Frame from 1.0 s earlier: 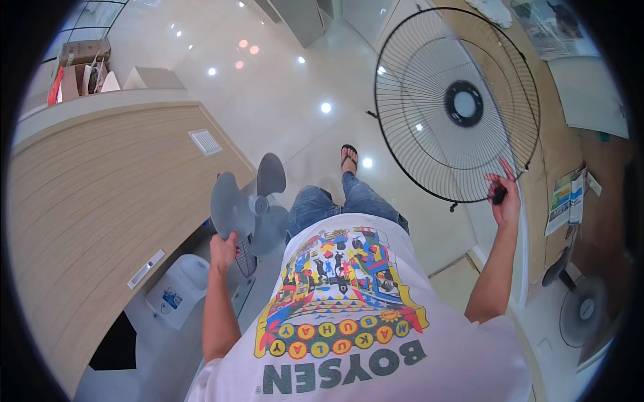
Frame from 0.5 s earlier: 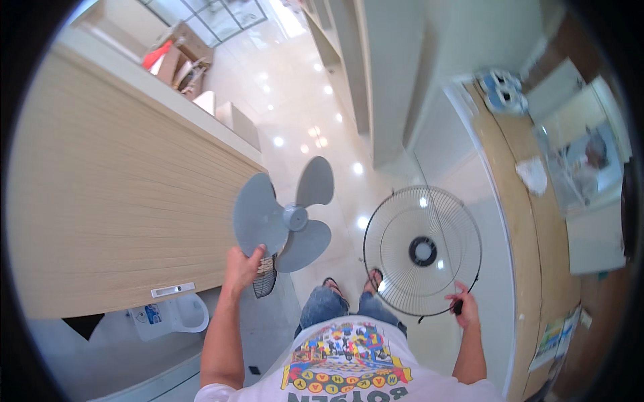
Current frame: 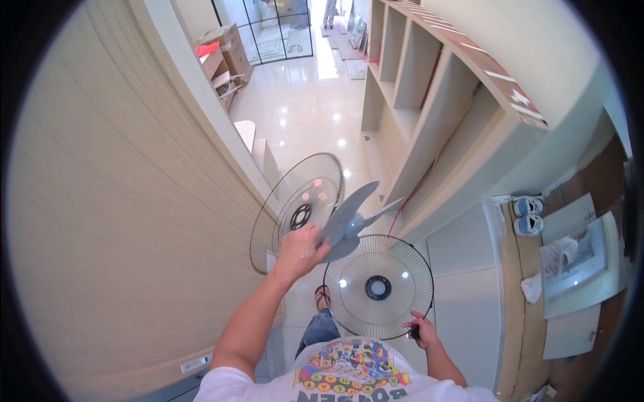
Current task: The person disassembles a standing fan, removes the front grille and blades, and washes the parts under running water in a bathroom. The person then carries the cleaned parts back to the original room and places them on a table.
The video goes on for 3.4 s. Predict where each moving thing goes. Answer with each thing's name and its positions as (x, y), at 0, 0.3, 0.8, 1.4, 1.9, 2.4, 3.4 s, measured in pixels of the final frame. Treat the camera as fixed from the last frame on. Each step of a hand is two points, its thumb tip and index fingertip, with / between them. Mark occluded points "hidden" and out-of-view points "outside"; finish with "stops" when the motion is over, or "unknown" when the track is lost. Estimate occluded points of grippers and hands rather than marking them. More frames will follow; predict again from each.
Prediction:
gray plastic fan blade: (349, 223) (346, 168) (338, 95) (303, 53) (255, 47) (198, 36) (187, 62)
rear wire fan grille with open hub: (300, 215) (299, 151) (300, 84) (274, 52) (232, 44) (180, 37) (183, 62)
front wire fan grille with center cap: (378, 287) (357, 238) (340, 151) (328, 95) (304, 64) (241, 46) (189, 61)
small black fan knob: (415, 332) (399, 290) (379, 198) (371, 126) (338, 84) (274, 54) (218, 55)
left hand: (327, 242)/(323, 237) (326, 176)/(320, 175) (323, 100)/(317, 101) (295, 58)/(291, 59) (245, 51)/(242, 52) (191, 41)/(189, 42) (197, 65)/(193, 64)
right hand: (415, 319)/(412, 311) (398, 277)/(395, 270) (378, 185)/(374, 184) (366, 114)/(366, 118) (333, 77)/(333, 81) (268, 49)/(268, 52) (212, 53)/(213, 58)

